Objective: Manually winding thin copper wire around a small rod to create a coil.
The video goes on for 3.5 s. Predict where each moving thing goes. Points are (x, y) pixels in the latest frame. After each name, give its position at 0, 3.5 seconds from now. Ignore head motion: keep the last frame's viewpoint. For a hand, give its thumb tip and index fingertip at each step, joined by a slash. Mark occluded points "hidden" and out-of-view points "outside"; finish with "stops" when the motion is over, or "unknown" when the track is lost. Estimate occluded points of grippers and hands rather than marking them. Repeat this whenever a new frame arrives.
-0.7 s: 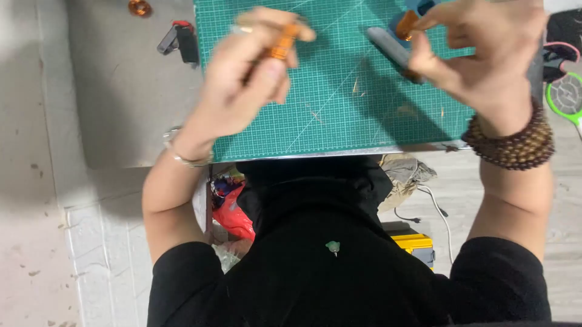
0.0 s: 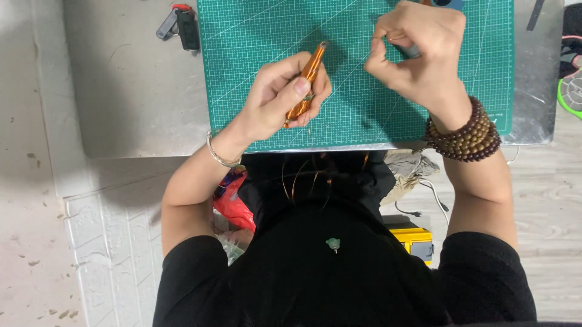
copper-wound rod: (306, 85) (201, 47)
left hand: (308, 84)/(319, 93) (204, 27)/(211, 49)
right hand: (381, 34)/(382, 47) (514, 23)/(501, 23)

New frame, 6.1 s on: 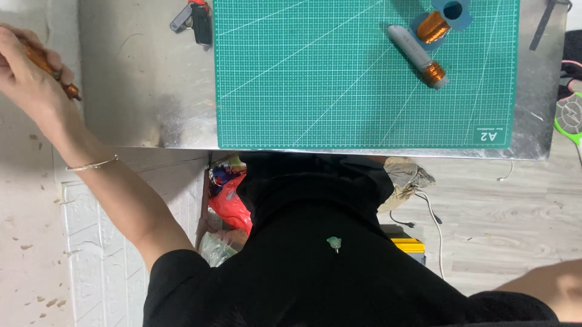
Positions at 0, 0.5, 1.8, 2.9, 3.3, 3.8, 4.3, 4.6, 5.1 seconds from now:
copper-wound rod: (44, 64) (256, 53) (343, 90) (340, 112) (277, 74) (317, 87) (313, 92) (293, 76) (310, 77)
thin copper wire strand: hidden hidden (348, 151) (345, 158) (378, 117) (352, 87) (338, 101) (340, 96) (298, 168)
left hand: (2, 33)/(31, 46) (259, 59)/(261, 75) (351, 99)/(358, 107) (341, 117)/(338, 129) (280, 51)/(290, 68) (326, 87)/(339, 88) (323, 77)/(327, 92) (300, 56)/(311, 73) (316, 82)/(321, 96)

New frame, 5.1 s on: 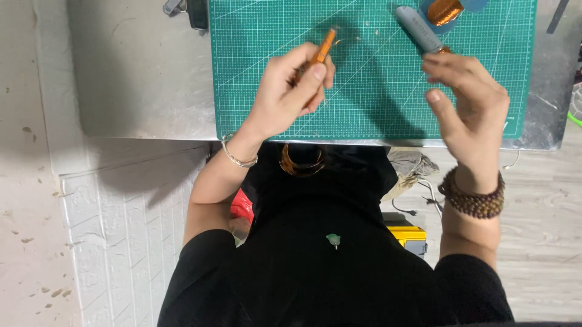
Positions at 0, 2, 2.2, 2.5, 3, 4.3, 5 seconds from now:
copper-wound rod: (316, 62) (287, 61) (295, 52) (306, 58) (315, 75) (317, 124) (340, 101)
thin copper wire strand: (304, 160) hidden (346, 157) (327, 103) (350, 94) (347, 134) (406, 88)
left hand: (324, 67)/(328, 83) (291, 48)/(303, 63) (303, 57)/(314, 61) (315, 65)/(325, 53) (304, 66)/(350, 57) (303, 127)/(328, 101) (323, 110)/(346, 73)

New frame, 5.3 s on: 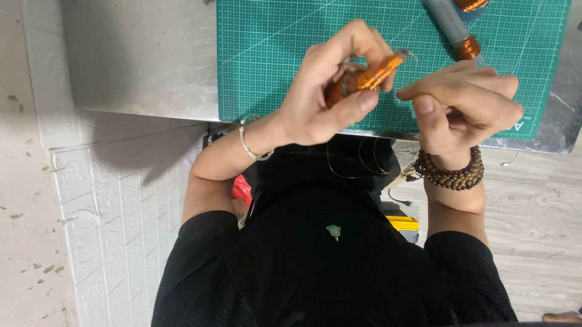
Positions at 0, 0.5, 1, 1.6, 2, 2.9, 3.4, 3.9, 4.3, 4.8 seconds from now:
copper-wound rod: (364, 81) (355, 43) (369, 37) (371, 42) (371, 52) (365, 51) (353, 33) (350, 15) (345, 11) (337, 22)
thin copper wire strand: (405, 91) (408, 40) (415, 25) (411, 54) (411, 47) (402, 57) (430, 10) (402, 1) (395, 6) outside
left hand: (379, 98)/(381, 75) (364, 9)/(383, 36) (364, 7)/(403, 10) (364, 19)/(397, 5) (372, 19)/(406, 6) (389, 20)/(396, 22) (375, 7)/(366, 21) outside/(357, 4) outside/(356, 7) (356, 3)/(347, 12)
right hand: (424, 99)/(404, 91) (438, 28)/(411, 39) (449, 16)/(422, 29) (440, 44)/(415, 53) (444, 39)/(419, 47) (424, 46)/(405, 55) (455, 12)/(430, 13) outside/(407, 6) (456, 164)/(489, 185) (465, 145)/(499, 169)

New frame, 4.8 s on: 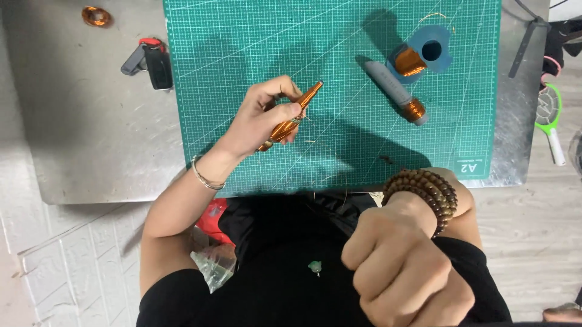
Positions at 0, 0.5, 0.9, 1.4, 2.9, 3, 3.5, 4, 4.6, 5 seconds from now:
copper-wound rod: (288, 121) (282, 109) (282, 87) (276, 86) (328, 70) stops
thin copper wire strand: (311, 142) (313, 97) (331, 77) (303, 59) (353, 68) (351, 72) (343, 66) (350, 62) (352, 57) (349, 52)
left hand: (302, 105)/(296, 111) (296, 91)/(290, 100) (294, 68)/(284, 79) (288, 67)/(280, 76) (344, 48)/(330, 58) (345, 48)/(334, 59) (347, 47)/(325, 58) (346, 53)/(324, 59) (347, 47)/(325, 59) (347, 46)/(330, 57)
right hand: (387, 319)/(428, 307) (333, 102)/(319, 90) (341, 67)/(335, 76) (311, 62)/(305, 57) (354, 51)/(361, 54) (355, 55)/(356, 60) (340, 63)/(353, 52) (356, 58)/(357, 58) (357, 51)/(360, 50) (352, 40)/(354, 46)

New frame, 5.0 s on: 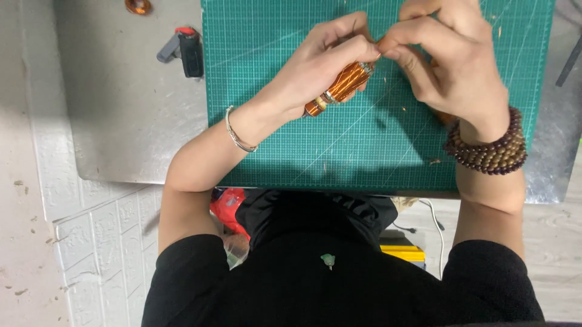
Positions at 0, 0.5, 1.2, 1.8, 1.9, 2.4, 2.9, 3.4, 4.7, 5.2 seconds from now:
copper-wound rod: (356, 73) (358, 70) (354, 70) (353, 72) (351, 72) (354, 64) (352, 63) (354, 65) (357, 51) (357, 51)
thin copper wire strand: (381, 53) (382, 50) (392, 49) (382, 52) (380, 51) (377, 47) (375, 44) (373, 52) (387, 41) (384, 40)
left hand: (380, 46)/(361, 57) (381, 47)/(362, 58) (379, 47)/(356, 58) (376, 46)/(352, 57) (376, 45)/(354, 56) (373, 38)/(355, 52) (371, 34)/(359, 49) (371, 37)/(359, 52) (366, 36)/(352, 46) (365, 37)/(352, 50)
right hand: (386, 41)/(387, 46) (389, 39)/(385, 44) (395, 38)/(400, 43) (389, 42)/(391, 46) (386, 43)/(389, 47) (377, 39)/(387, 49) (375, 39)/(382, 47) (370, 49)/(378, 51) (371, 39)/(376, 49) (374, 41)/(382, 49)

